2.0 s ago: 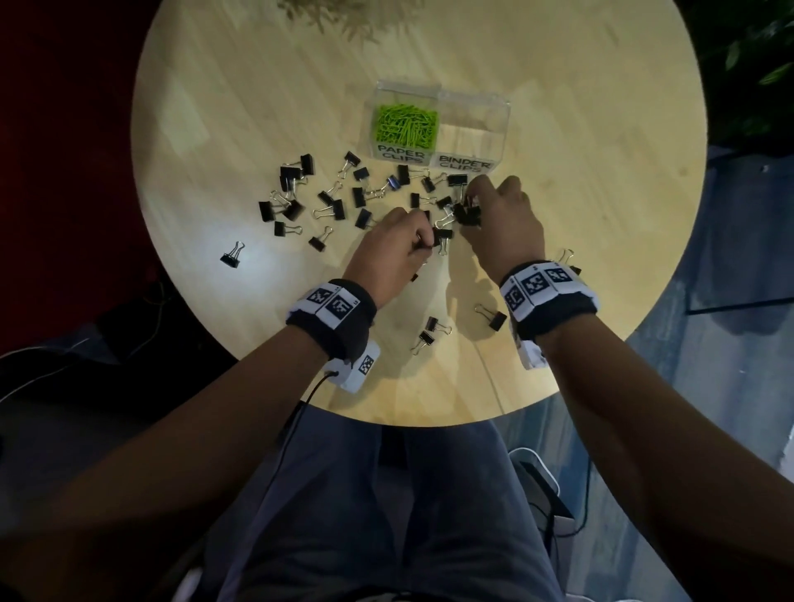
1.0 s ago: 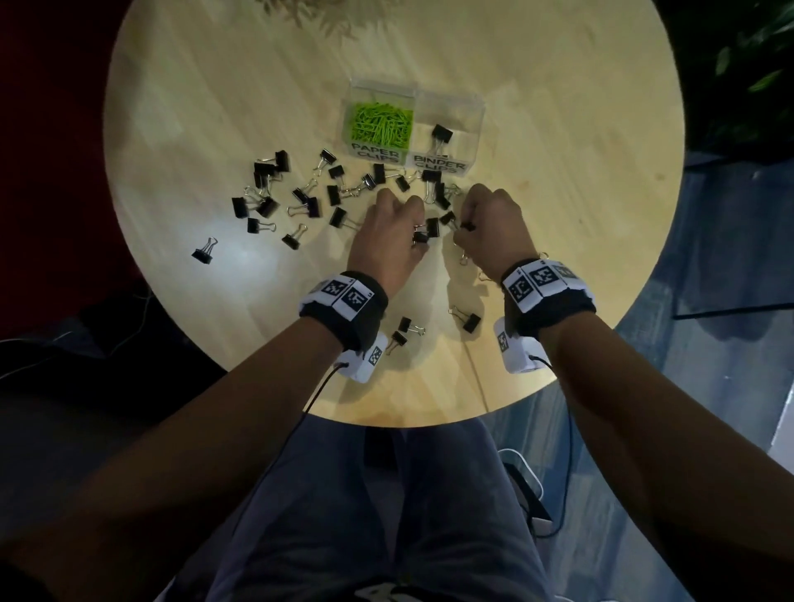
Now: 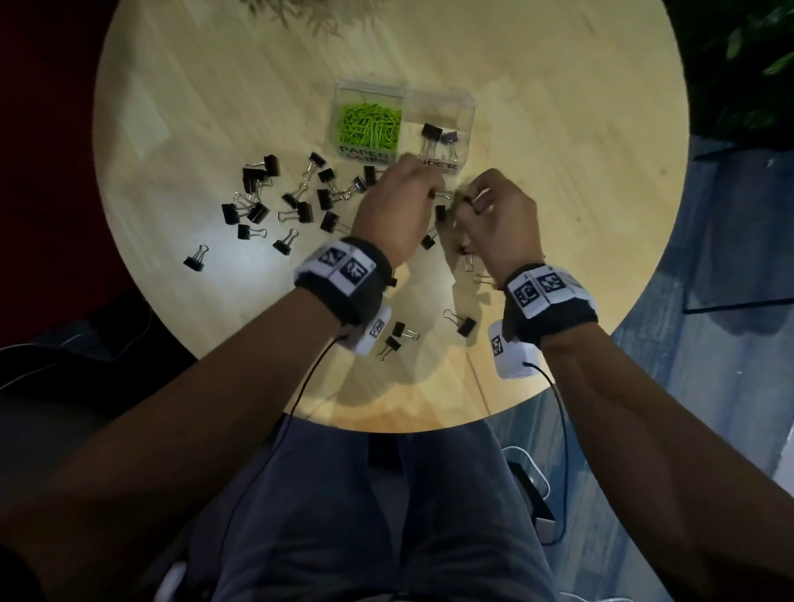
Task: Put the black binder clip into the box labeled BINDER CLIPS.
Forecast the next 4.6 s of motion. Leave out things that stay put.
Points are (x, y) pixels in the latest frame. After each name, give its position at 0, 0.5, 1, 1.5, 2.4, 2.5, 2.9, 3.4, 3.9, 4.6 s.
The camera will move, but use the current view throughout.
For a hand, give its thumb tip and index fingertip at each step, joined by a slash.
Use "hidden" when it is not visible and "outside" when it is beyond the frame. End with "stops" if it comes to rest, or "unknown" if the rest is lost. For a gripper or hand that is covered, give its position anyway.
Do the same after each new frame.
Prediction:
black binder clip: (469, 199) (445, 138) hidden hidden hidden hidden hidden hidden hidden hidden
black binder clip: (524, 271) (511, 273) (497, 275) (494, 256) hidden hidden hidden hidden hidden hidden
black binder clip: hidden hidden hidden (425, 192) (425, 192) (425, 192) (422, 162) (418, 121) hidden hidden
black binder clip: hidden (467, 250) (467, 250) (467, 250) (451, 251) (449, 244) (461, 245) (466, 114) hidden hidden
left hand: (422, 200)/(438, 185) (417, 235)/(424, 220) (440, 160)/(448, 160) (411, 280)/(430, 247) (418, 129)/(436, 101) (423, 156)/(438, 135) (427, 233)/(429, 201) (415, 134)/(423, 129) (401, 322)/(390, 301) (377, 302)/(382, 286)
right hand: (463, 209)/(466, 201) (457, 144)/(458, 129) (490, 297)/(500, 269) (483, 261)/(479, 260) (443, 264)/(455, 236) (454, 253)/(456, 231) (451, 259)/(462, 234) (463, 134)/(450, 115) (451, 321)/(470, 286) (445, 286)/(446, 274)

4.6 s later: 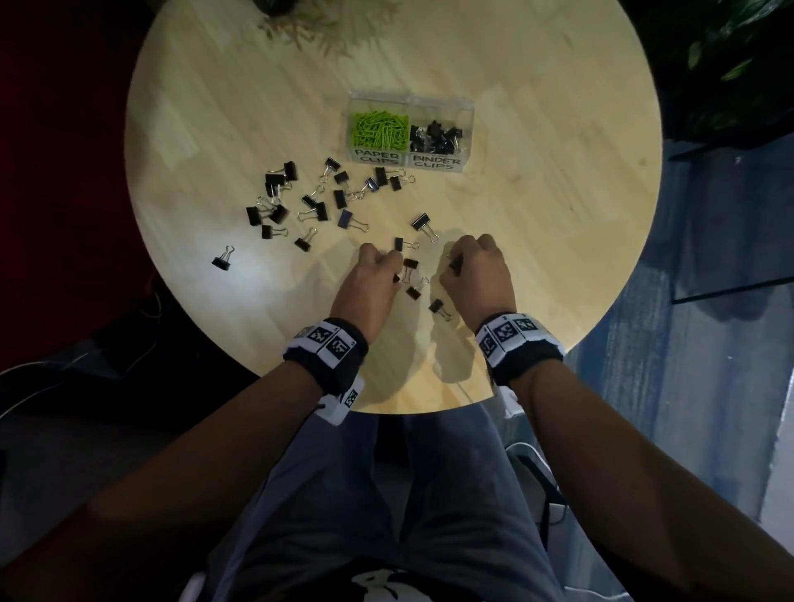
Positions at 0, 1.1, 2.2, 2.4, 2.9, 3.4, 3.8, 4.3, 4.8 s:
black binder clip: hidden hidden hidden (395, 237) (433, 204) hidden hidden hidden hidden
black binder clip: hidden (303, 161) (303, 161) (317, 173) (349, 202) (367, 199) (422, 114) hidden hidden
left hand: (393, 291)/(397, 275) (344, 230)/(320, 188) (436, 121)/(443, 109) (340, 123)/(343, 104) (358, 211)/(355, 200) (371, 211)/(365, 202) (429, 116)/(426, 93) (389, 223)/(398, 199) (383, 237)/(393, 219)
right hand: (455, 272)/(455, 261) (391, 256)/(391, 227) (390, 248)/(396, 231) (395, 251)/(411, 224) (431, 214)/(435, 204) (401, 198)/(403, 177) (394, 249)/(391, 226) (446, 222)/(434, 213) (434, 231)/(432, 208)

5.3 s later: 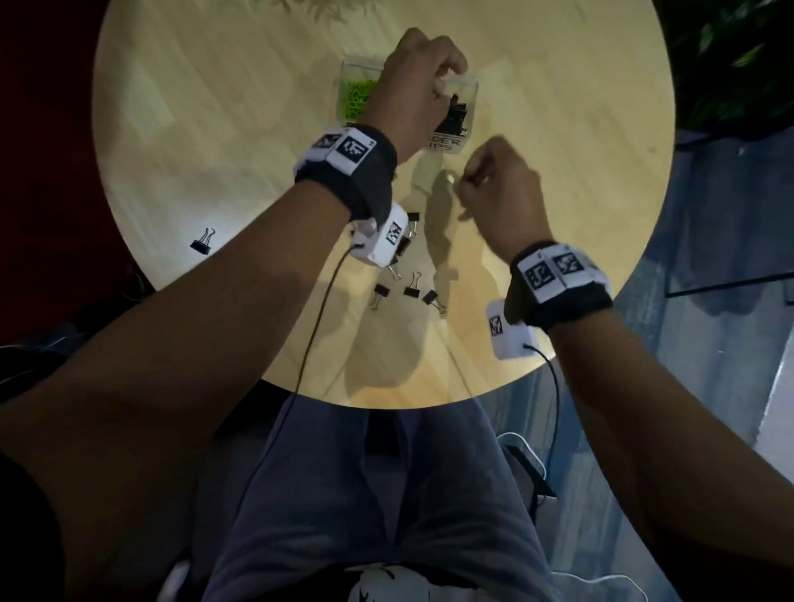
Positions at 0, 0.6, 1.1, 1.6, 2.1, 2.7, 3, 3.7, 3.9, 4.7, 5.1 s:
black binder clip: (202, 243) (202, 243) (202, 243) (202, 243) (202, 243) (221, 242) (322, 223) (338, 204) (391, 115) hidden hidden
black binder clip: (381, 292) (381, 292) (381, 292) (381, 292) (381, 292) (381, 292) (381, 292) (381, 292) (382, 292) (384, 291) (399, 237)
black binder clip: hidden (341, 227) (341, 227) (341, 227) (341, 227) (341, 227) (341, 227) (341, 227) (354, 221) (407, 201) (443, 94)
black binder clip: hidden (404, 245) (404, 233) (430, 217) (431, 216) hidden hidden hidden hidden hidden hidden
left hand: (433, 99)/(457, 79) (334, 260)/(319, 209) (345, 250)/(343, 233) (328, 230)/(326, 224) (433, 103)/(435, 89) (231, 247)/(226, 240) (331, 227)/(327, 224) (343, 209)/(348, 196) (385, 127)/(394, 111) (396, 313)/(383, 285) (407, 246)/(402, 239)
right hand: (469, 188)/(471, 179) (407, 213)/(417, 171) (401, 247)/(408, 227) (450, 132)/(452, 134) (427, 223)/(428, 209) (383, 234)/(387, 209) (392, 229)/(394, 219) (372, 239)/(384, 205) (372, 249)/(373, 222) (417, 222)/(408, 219) (454, 120)/(441, 111)

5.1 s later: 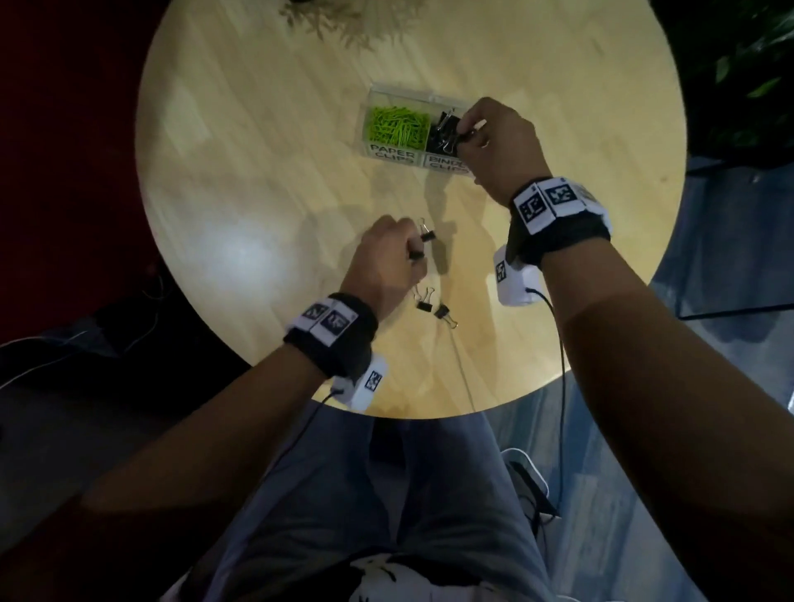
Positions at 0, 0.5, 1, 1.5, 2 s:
black binder clip: (444, 313) (441, 311) (419, 294) (424, 297) (466, 203)
black binder clip: (409, 282) (409, 282) (409, 282) (408, 281) (422, 258)
black binder clip: (427, 233) (427, 233) (403, 258) hidden hidden
left hand: (422, 263)/(419, 256) (431, 218)/(444, 195) (403, 264)/(401, 250) (391, 284)/(421, 265) (415, 250)/(413, 249)
right hand: (473, 148)/(461, 138) (433, 319)/(446, 285) (417, 291)/(422, 282) (421, 304)/(424, 288) (477, 217)/(469, 206)

